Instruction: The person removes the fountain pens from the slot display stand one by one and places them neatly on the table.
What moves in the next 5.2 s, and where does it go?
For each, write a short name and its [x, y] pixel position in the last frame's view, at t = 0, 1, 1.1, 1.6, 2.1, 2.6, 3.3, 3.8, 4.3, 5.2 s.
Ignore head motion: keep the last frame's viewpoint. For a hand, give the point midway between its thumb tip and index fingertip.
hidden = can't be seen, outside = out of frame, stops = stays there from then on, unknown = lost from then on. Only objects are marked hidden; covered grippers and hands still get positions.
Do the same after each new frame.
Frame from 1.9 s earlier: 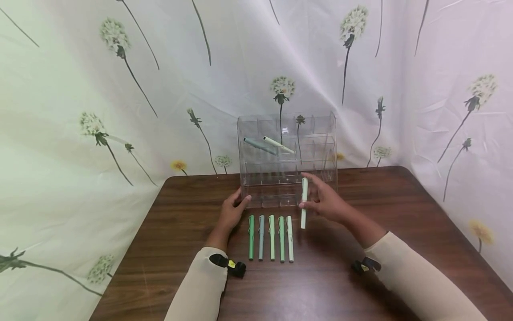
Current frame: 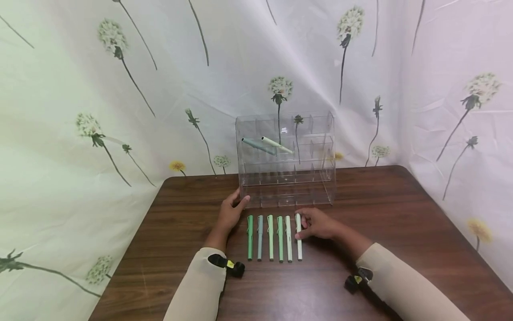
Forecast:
pale green fountain pen: [277, 144] [277, 144] [277, 144] [277, 144] [277, 144] [276, 145] [277, 142] [277, 127] [285, 136] [306, 196]
right hand: [285, 223] [289, 202] [287, 194] [279, 161] [270, 143] [263, 144] [263, 142] [264, 128] [273, 143] [295, 177]

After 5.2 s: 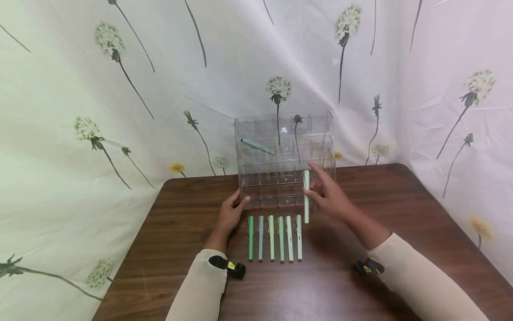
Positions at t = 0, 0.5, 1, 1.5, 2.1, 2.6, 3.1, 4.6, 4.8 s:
pale green fountain pen: [306, 196] [309, 219] [313, 232] [310, 234] stops
right hand: [295, 177] [298, 204] [300, 218] [296, 220] [294, 222] [295, 221] [299, 218] [273, 154] [266, 147]

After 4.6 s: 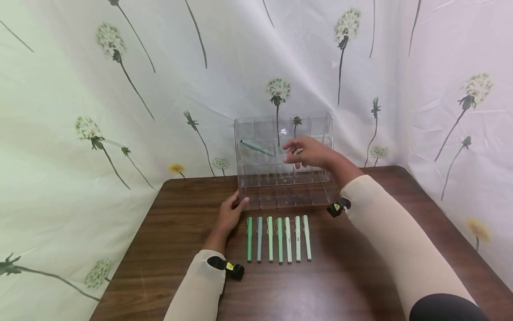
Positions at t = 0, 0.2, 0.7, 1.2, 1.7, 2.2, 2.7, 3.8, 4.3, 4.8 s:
gray-blue fountain pen: [256, 148] [256, 148] [256, 148] [257, 148] [257, 146] [259, 132] [272, 125] [308, 171] [314, 188] [318, 209]
right hand: [272, 155] [265, 148] [249, 145] [242, 146] [243, 146] [245, 132] [259, 124] [299, 151] [303, 172] [304, 194]

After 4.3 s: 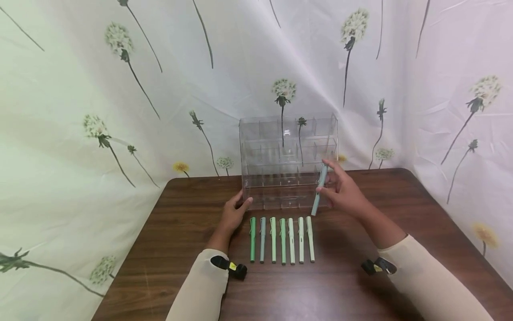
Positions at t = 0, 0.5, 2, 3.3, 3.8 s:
gray-blue fountain pen: [319, 189] [323, 210] [323, 232] [318, 237] [318, 238]
right hand: [308, 173] [309, 195] [308, 217] [304, 222] [304, 224]

